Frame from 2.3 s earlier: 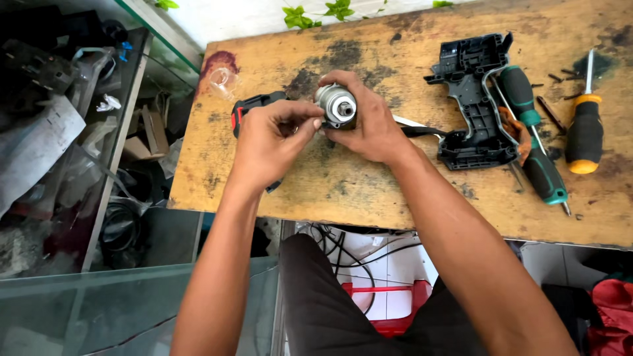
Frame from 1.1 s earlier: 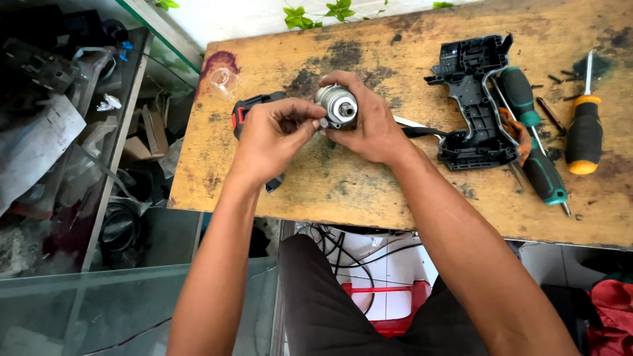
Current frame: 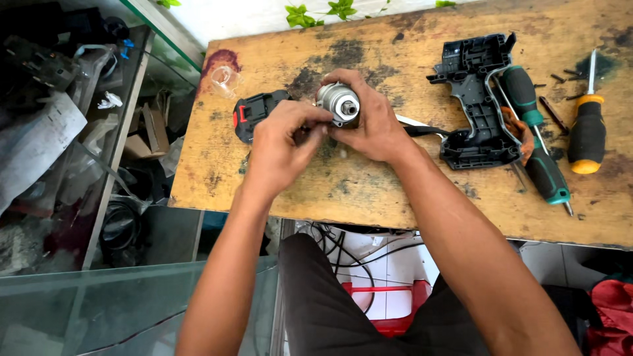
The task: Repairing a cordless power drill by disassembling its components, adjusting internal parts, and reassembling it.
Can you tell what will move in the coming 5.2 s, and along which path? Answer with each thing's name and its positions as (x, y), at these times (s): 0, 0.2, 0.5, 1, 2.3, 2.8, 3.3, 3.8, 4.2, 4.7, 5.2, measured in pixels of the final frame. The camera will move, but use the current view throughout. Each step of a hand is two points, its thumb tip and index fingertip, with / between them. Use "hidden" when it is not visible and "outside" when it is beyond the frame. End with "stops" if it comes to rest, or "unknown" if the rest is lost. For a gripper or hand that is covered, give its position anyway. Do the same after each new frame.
half-opened cordless drill with silver gearbox: (335, 105) (333, 107) (323, 115) (324, 116) (337, 106) (332, 106) stops
left hand: (321, 128)/(331, 118) (314, 135)/(326, 128) (356, 184)/(341, 176) (336, 211)/(325, 191) (321, 131)/(323, 117) (318, 117)/(321, 105) (321, 117)/(321, 105) (318, 117)/(321, 109) (320, 117)/(322, 109) (319, 119)/(323, 110) (317, 113)/(320, 109)

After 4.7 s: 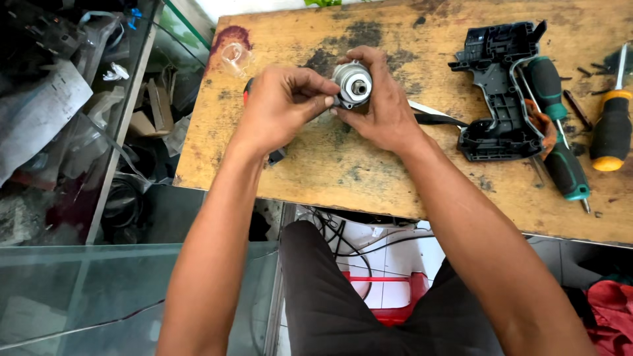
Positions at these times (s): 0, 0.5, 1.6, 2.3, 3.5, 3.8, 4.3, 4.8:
half-opened cordless drill with silver gearbox: (349, 86) (348, 86) (349, 86) (350, 86) (344, 93) (345, 93) (344, 92) (336, 101)
left hand: (334, 101)/(338, 92) (333, 95)/(336, 90) (335, 95)/(338, 89) (335, 98)/(339, 86) (322, 94)/(336, 81) (325, 96)/(331, 76) (328, 100)/(324, 88) (347, 125)/(316, 100)
right hand: (335, 109)/(351, 59) (335, 111)/(350, 59) (337, 111)/(351, 59) (337, 111)/(351, 60) (334, 113)/(351, 65) (334, 113)/(352, 64) (334, 110)/(352, 64) (337, 120)/(349, 73)

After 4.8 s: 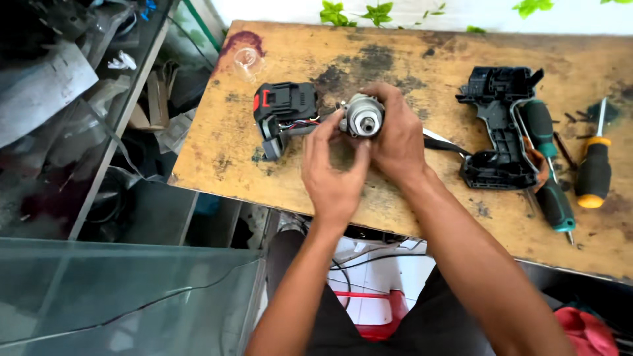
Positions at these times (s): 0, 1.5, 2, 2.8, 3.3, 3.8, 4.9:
half-opened cordless drill with silver gearbox: (354, 117) (358, 112) (355, 123) (369, 118) (369, 124) (373, 129) (379, 134)
left hand: (365, 141)/(340, 114) (356, 119)/(347, 105) (350, 127)/(351, 106) (358, 131)/(348, 108) (362, 130)/(351, 105) (361, 131)/(356, 106) (359, 138)/(359, 105)
right hand: (349, 134)/(369, 91) (358, 132)/(387, 100) (356, 171)/(372, 126) (364, 156)/(367, 140) (358, 157)/(369, 155) (367, 155)/(376, 150) (389, 159)/(384, 154)

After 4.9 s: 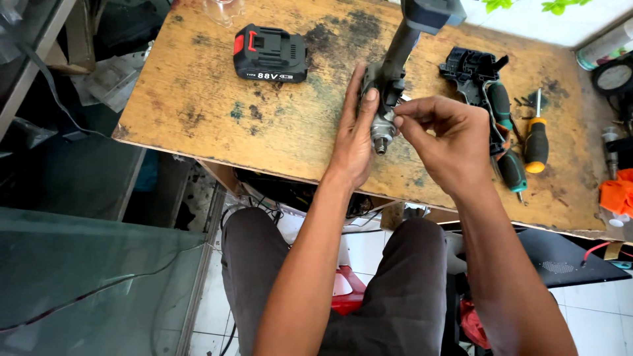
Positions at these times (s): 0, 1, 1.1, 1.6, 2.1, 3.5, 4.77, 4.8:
right hand: (398, 118)/(395, 112) (394, 117)/(410, 111) (394, 116)/(409, 112) (393, 117)/(412, 110) (394, 120)/(413, 110) (390, 124)/(394, 116) (389, 122)/(390, 122) (390, 120)/(390, 122)

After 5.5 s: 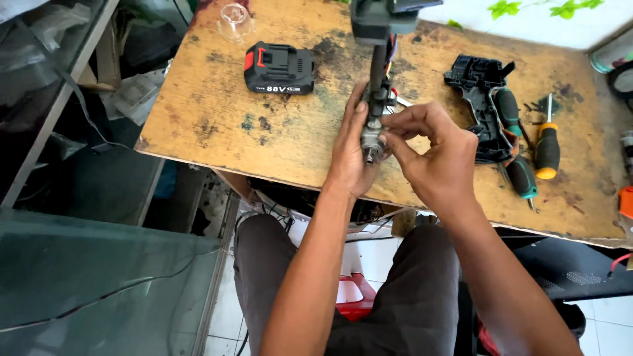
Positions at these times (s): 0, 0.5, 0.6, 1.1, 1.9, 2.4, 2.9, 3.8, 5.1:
left hand: (364, 104)/(360, 80) (370, 107)/(362, 83) (372, 106)/(364, 82) (359, 105)/(388, 115) (357, 107)/(384, 120) (358, 103)/(381, 123) (364, 104)/(382, 123) (371, 109)/(393, 117) (366, 113)/(395, 122)
right hand: (384, 133)/(395, 122) (388, 125)/(405, 119) (390, 124)/(406, 121) (413, 123)/(415, 116) (389, 116)/(388, 112) (383, 123)/(378, 121) (382, 128)/(391, 121) (384, 135)/(407, 118) (389, 147)/(412, 137)

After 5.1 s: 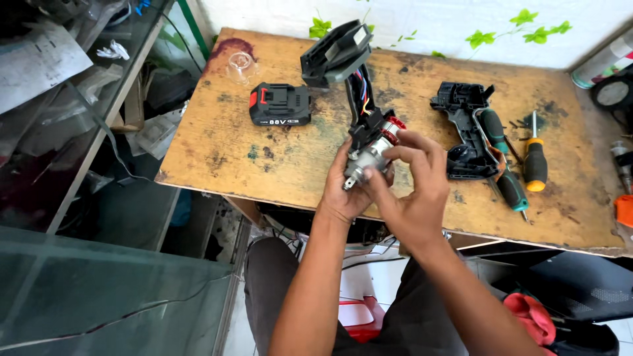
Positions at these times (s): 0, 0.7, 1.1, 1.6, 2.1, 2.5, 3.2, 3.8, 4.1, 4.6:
half-opened cordless drill with silver gearbox: (367, 130) (367, 136) (364, 137) (363, 137) (363, 140) (366, 144) (355, 147) (345, 148) stops
left hand: (353, 139)/(380, 145) (359, 142)/(366, 120) (353, 147)/(372, 134) (361, 145)/(360, 124) (353, 151)/(361, 139) (348, 150)/(353, 148) (364, 157)/(363, 137) (348, 158)/(341, 139) stops
right hand: (368, 167)/(386, 157) (356, 175)/(392, 127) (368, 170)/(389, 127) (366, 167)/(386, 127) (370, 164)/(385, 149) (392, 160)/(394, 147) (385, 155)/(374, 146) (397, 146)/(391, 143) (385, 160)/(375, 155) (383, 150)/(371, 144)

